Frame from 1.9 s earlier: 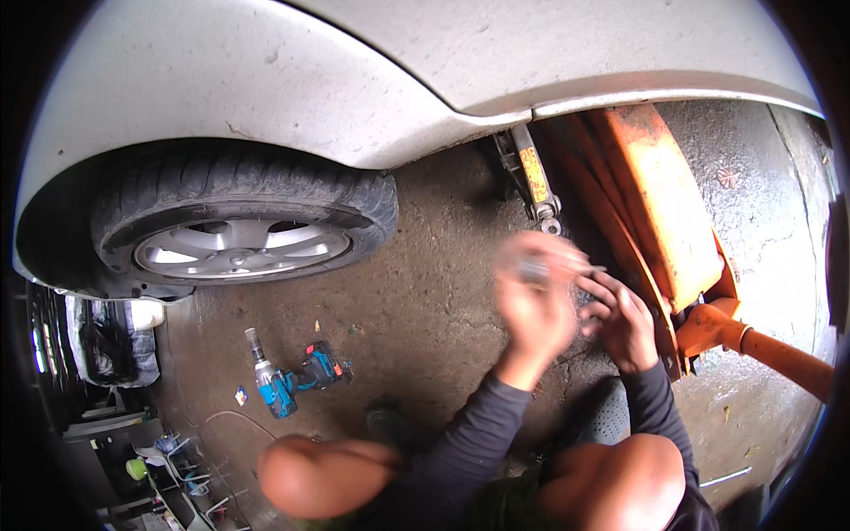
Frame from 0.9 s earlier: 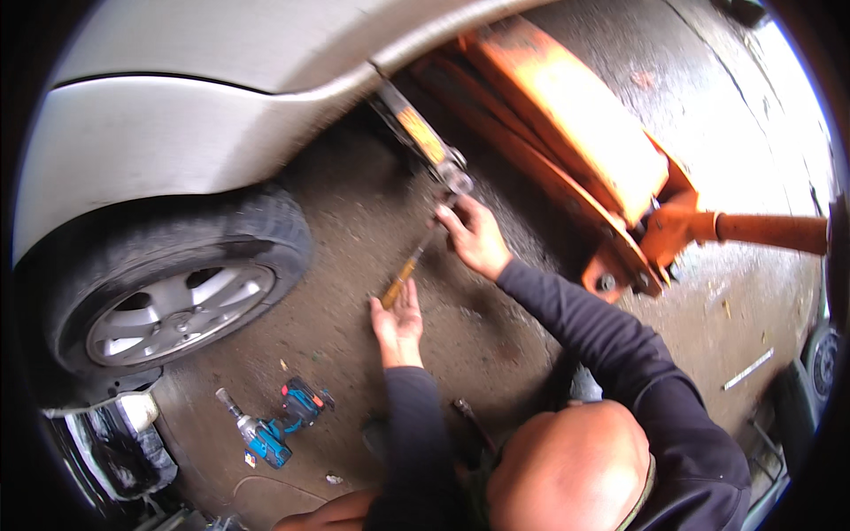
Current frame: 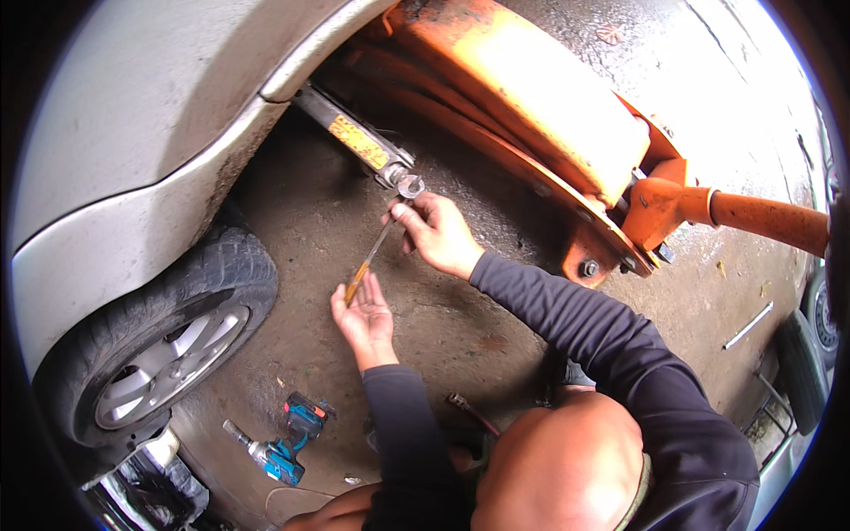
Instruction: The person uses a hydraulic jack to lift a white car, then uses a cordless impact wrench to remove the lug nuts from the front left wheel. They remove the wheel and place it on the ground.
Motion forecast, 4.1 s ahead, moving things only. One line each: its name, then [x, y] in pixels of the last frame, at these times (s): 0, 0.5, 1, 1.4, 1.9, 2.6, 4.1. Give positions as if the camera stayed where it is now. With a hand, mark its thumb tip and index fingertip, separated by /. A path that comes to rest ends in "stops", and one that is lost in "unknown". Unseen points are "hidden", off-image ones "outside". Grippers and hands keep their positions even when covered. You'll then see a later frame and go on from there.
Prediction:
long screwdriver with amber handle: [368, 260] [326, 280] [377, 269] [376, 267] [374, 266] [455, 51] [389, 258]
left hand: [337, 284]/[352, 277] [267, 308]/[282, 320] [342, 301]/[351, 293] [344, 297]/[353, 291] [344, 287]/[350, 290] [539, 30]/[469, 19] [356, 288]/[375, 264]
right hand: [394, 207]/[389, 211] [416, 240]/[405, 226] [408, 207]/[398, 212] [404, 205]/[396, 207] [415, 217]/[408, 200] [546, 190]/[574, 123] [398, 202]/[398, 202]

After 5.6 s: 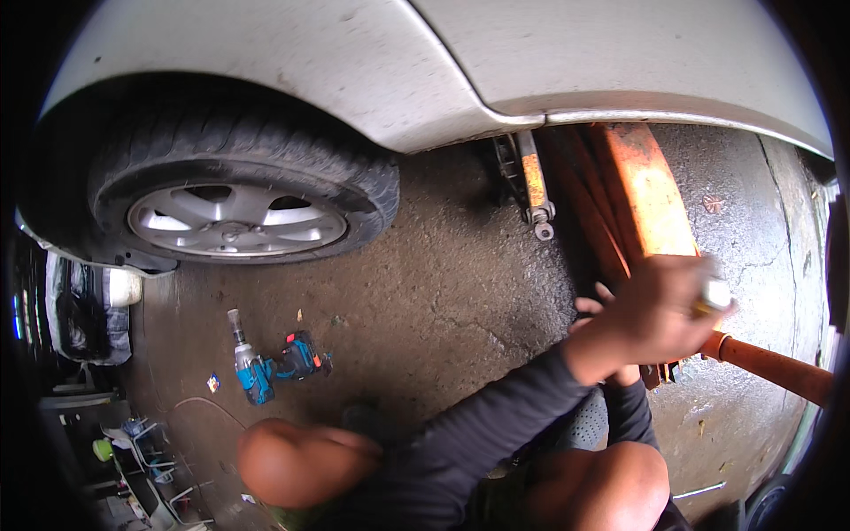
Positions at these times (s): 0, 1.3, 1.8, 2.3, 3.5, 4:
long screwdriver with amber handle: [704, 299] [468, 275] [454, 272] [697, 192] [471, 275] [470, 275]
left hand: [725, 312]/[705, 298] [417, 285]/[446, 284] [383, 282]/[408, 281] [722, 212]/[711, 158] [406, 294]/[431, 291] [410, 293]/[436, 289]
right hand: [610, 321]/[607, 287] [518, 242]/[515, 230] [647, 270]/[663, 249] [616, 297]/[668, 249] [514, 240]/[513, 234] [514, 240]/[515, 231]

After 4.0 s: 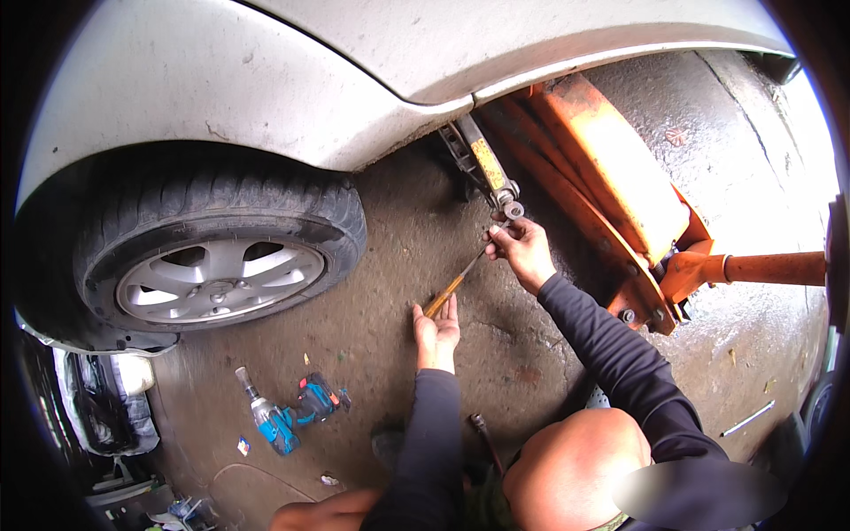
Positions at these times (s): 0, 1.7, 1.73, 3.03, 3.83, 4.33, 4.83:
long screwdriver with amber handle: [464, 275] [624, 199] [627, 212] [471, 280] [431, 264] [436, 271] [447, 260]
left hand: [412, 307]/[437, 298] [712, 210]/[695, 182] [722, 236]/[707, 202] [431, 304]/[456, 298] [360, 282]/[386, 277] [349, 300]/[384, 295] [364, 282]/[397, 285]
right hand: [494, 229]/[493, 220] [583, 260]/[563, 236] [600, 249]/[568, 228] [491, 253]/[493, 232] [493, 234]/[478, 234] [486, 232]/[478, 238] [522, 228]/[518, 227]

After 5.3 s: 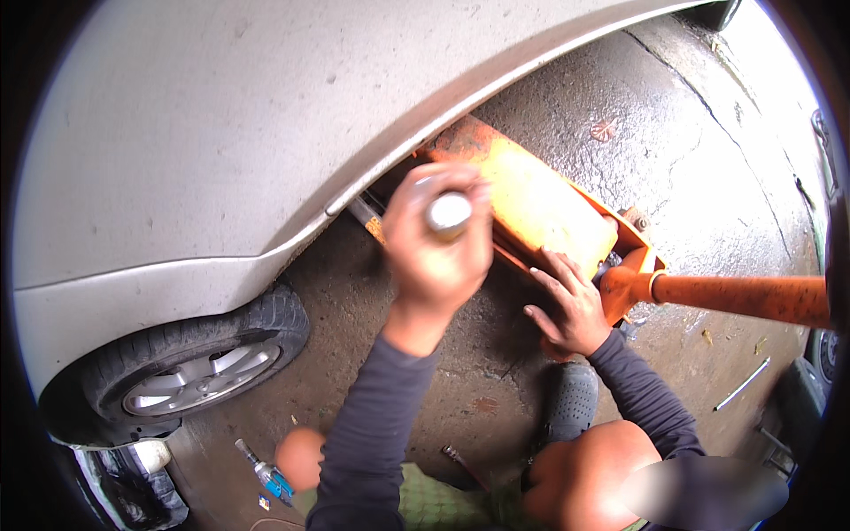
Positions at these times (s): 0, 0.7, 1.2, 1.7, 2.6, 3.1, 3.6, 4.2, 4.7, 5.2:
long screwdriver with amber handle: [446, 218] [509, 281] [397, 329] [382, 335] [403, 323] [380, 334] [500, 230] [405, 350] [410, 344] [390, 328]
left hand: [474, 185]/[473, 176] [633, 288]/[593, 270] [340, 359]/[355, 356] [342, 368]/[349, 363] [373, 355]/[379, 342] [316, 377]/[336, 377] [593, 178]/[557, 166] [390, 320]/[417, 352] [354, 371]/[362, 378] [341, 366]/[345, 374]
right hand: [534, 309]/[539, 271] [533, 273]/[498, 261] [431, 292]/[429, 274] [410, 286]/[402, 280] [434, 287]/[428, 269] [549, 271]/[572, 221] [560, 279]/[576, 238] [512, 299]/[480, 282] [467, 302]/[467, 284] [438, 306]/[431, 298]

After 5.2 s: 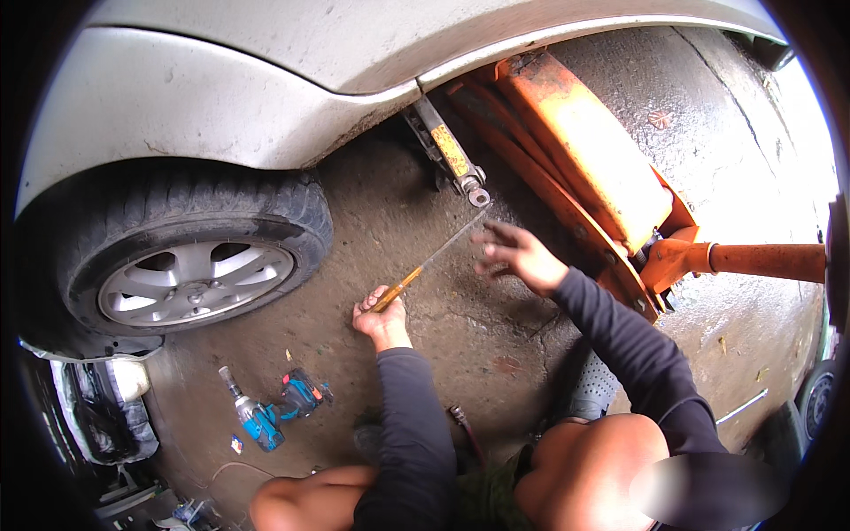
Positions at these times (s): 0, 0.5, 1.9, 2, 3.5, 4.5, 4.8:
long screwdriver with amber handle: [421, 268] [422, 273] [399, 267] [404, 255] [412, 272] [436, 260] [404, 256]
left hand: [358, 300]/[363, 309] [363, 316]/[370, 310] [324, 296]/[347, 307] [313, 291]/[339, 299] [349, 306]/[364, 302] [388, 289]/[398, 281] [320, 286]/[335, 300]
right hand: [491, 243]/[481, 236] [469, 228]/[456, 221] [604, 257]/[618, 217] [616, 272]/[634, 226] [470, 220]/[465, 216] [481, 222]/[479, 211] [606, 259]/[617, 217]

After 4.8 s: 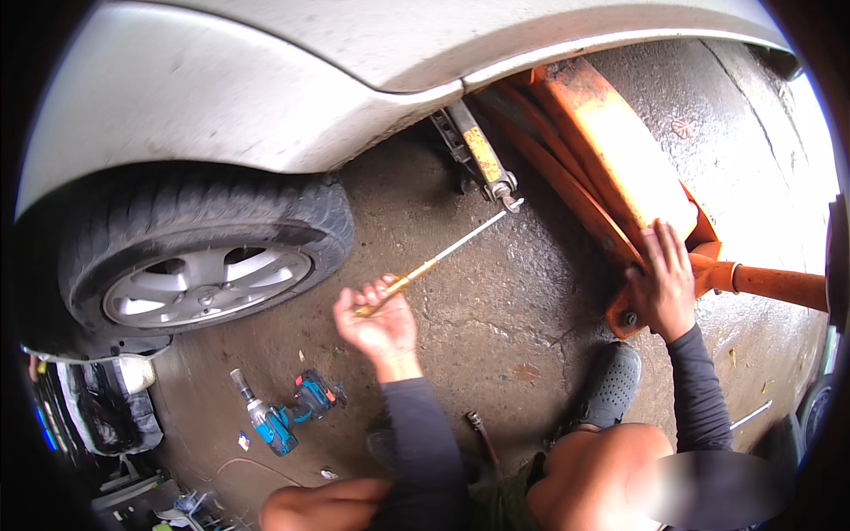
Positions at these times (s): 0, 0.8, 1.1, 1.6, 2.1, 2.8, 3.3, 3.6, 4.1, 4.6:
long screwdriver with amber handle: [432, 263] [587, 166] [646, 259] [393, 295] [444, 275] [475, 264] [455, 271] [468, 200] [655, 114] [782, 237]
left hand: [343, 292]/[359, 307] [680, 128]/[660, 121] [790, 245]/[763, 216] [326, 283]/[351, 286] [381, 304]/[396, 302] [431, 294]/[470, 282] [404, 300]/[417, 295] [383, 205]/[412, 227] [686, 126]/[663, 95] [780, 228]/[759, 212]
right hand: [635, 273]/[648, 231] [625, 270]/[635, 229] [607, 248]/[611, 215] [505, 245]/[510, 251] [505, 219]/[497, 219] [513, 211]/[508, 204] [659, 268]/[671, 234] [639, 285]/[653, 251] [638, 295]/[655, 261] [652, 289]/[656, 276]

